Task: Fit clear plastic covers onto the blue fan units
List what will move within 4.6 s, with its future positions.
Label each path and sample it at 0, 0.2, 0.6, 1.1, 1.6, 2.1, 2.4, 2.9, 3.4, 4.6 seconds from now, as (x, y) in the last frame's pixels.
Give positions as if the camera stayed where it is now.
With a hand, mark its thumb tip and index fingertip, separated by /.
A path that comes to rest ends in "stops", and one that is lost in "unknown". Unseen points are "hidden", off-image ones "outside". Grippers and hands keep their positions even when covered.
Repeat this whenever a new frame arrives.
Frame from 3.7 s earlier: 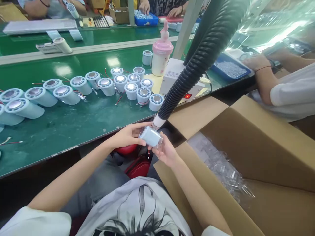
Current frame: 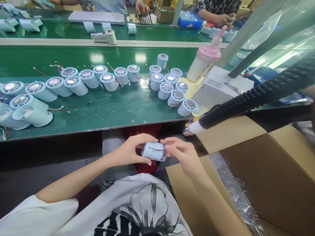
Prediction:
blue fan unit: (154, 151) (152, 148) (154, 154) (155, 157) (156, 159) (157, 161) (157, 158) (156, 156) (169, 144) (217, 214)
clear plastic cover: (157, 151) (157, 150) (158, 156) (160, 157) (160, 159) (161, 161) (161, 159) (159, 157) (169, 146) (199, 202)
left hand: (152, 165)/(157, 140) (153, 154)/(155, 137) (150, 170)/(160, 141) (149, 173)/(161, 143) (149, 174)/(162, 145) (149, 175)/(163, 147) (150, 172)/(162, 147) (149, 171)/(159, 141) (159, 154)/(171, 130) (194, 189)/(190, 177)
right hand: (165, 146)/(166, 155) (161, 161)/(160, 148) (163, 167)/(162, 150) (165, 163)/(164, 148) (168, 153)/(165, 149) (167, 145)/(161, 155) (167, 144)/(160, 166) (162, 170)/(161, 145) (169, 160)/(175, 142) (195, 208)/(202, 188)

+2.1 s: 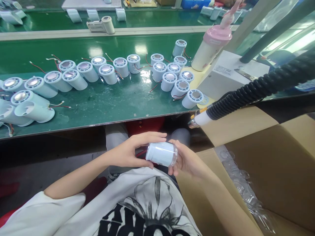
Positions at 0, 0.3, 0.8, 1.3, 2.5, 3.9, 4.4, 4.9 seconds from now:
blue fan unit: (161, 154) (161, 152) (160, 150) (169, 138) (197, 182) hidden hidden (171, 147)
clear plastic cover: (165, 155) (165, 152) (163, 151) (172, 139) (204, 193) hidden hidden hidden
left hand: (152, 168)/(167, 140) (154, 165)/(166, 140) (153, 165)/(163, 134) (162, 147)/(174, 123) (199, 181)/(194, 170) unknown
right hand: (171, 138)/(164, 149) (171, 137)/(164, 159) (166, 163)/(164, 139) (173, 154)/(180, 135) (200, 200)/(207, 180) outside (275, 190)/(273, 191) (250, 168)/(250, 171)

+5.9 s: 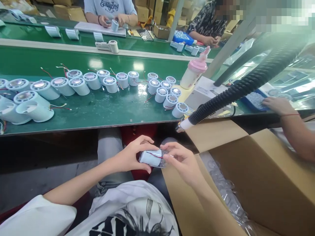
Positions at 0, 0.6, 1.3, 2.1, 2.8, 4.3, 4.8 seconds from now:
blue fan unit: (151, 158) (157, 156) (160, 158) (161, 160) (160, 154) (148, 54) (140, 60)
clear plastic cover: (157, 159) (161, 157) (163, 159) (165, 161) (162, 155) (148, 57) (140, 62)
blue fan unit: (154, 87) (154, 87) (154, 87) (154, 87) (154, 87) (154, 87) (146, 100)
left hand: (152, 174)/(159, 151) (156, 171)/(162, 144) (152, 177)/(164, 147) (151, 177)/(164, 148) (156, 166)/(160, 144) (144, 66)/(142, 61) unknown
right hand: (163, 155)/(165, 164) (164, 170)/(164, 155) (168, 170)/(166, 152) (172, 150)/(164, 159) (168, 162)/(165, 151) unknown

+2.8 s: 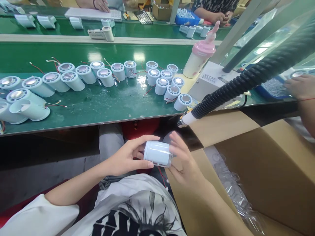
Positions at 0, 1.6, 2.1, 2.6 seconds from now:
blue fan unit: (157, 153) (143, 36) (133, 44) (133, 44)
clear plastic cover: (160, 154) (143, 39) (134, 47) (134, 47)
blue fan unit: (153, 77) (153, 77) (144, 92) (131, 114)
left hand: (154, 165)/(160, 140) (140, 52)/(139, 47) unknown

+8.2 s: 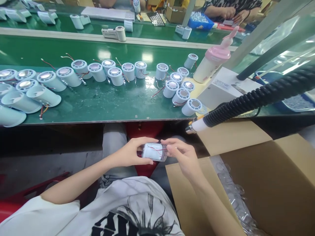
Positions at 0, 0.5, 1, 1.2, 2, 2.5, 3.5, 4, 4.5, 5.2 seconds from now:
blue fan unit: (153, 151) (153, 158) (173, 142) (184, 136) (172, 154) (166, 161) (164, 165) (164, 161) (179, 138) (174, 141)
clear plastic cover: (157, 152) (157, 159) (176, 144) (186, 138) (176, 156) (171, 162) (169, 166) (168, 162) (181, 140) (175, 142)
left hand: (154, 164)/(159, 142) (151, 175)/(160, 145) (172, 149)/(174, 129) (185, 140)/(186, 126) (167, 170)/(179, 144) (159, 180)/(175, 147) (154, 183)/(173, 151) (158, 177)/(171, 148) (178, 145)/(179, 114) (169, 150)/(181, 132)
right hand: (167, 145)/(166, 155) (161, 172)/(161, 155) (177, 155)/(184, 145) (187, 148)/(193, 140) (178, 168)/(181, 156) (178, 173)/(177, 154) (179, 147)/(168, 161) (183, 146)/(164, 169) (187, 147)/(186, 137) (183, 146)/(180, 136)

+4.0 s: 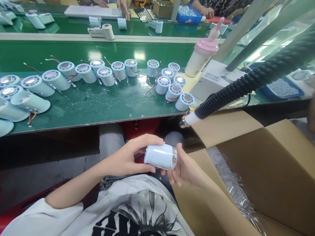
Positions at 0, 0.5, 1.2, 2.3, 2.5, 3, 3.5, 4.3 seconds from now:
blue fan unit: (159, 157) (176, 133) (170, 137) (179, 131) (177, 129) (175, 130) (168, 148) (165, 156)
clear plastic cover: (163, 157) (178, 135) (173, 138) (179, 132) (178, 131) (176, 131) (170, 149) (167, 156)
left hand: (155, 173)/(165, 143) (173, 140)/(173, 110) (165, 146)/(176, 127) (178, 133)/(186, 110) (176, 129)/(182, 107) (171, 132)/(179, 112) (161, 159)/(167, 135) (160, 172)/(169, 138)
right hand: (178, 141)/(160, 165) (183, 141)/(181, 132) (178, 141)/(175, 131) (183, 139)/(180, 131) (182, 138)/(180, 130) (180, 138)/(177, 129) (170, 163)/(172, 143) (175, 164)/(189, 150)

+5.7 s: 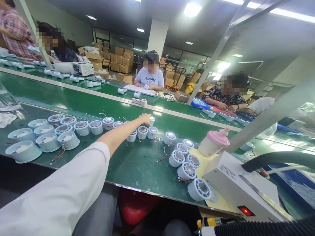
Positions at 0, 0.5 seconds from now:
left hand: (154, 119)/(153, 116) (134, 144)/(136, 136)

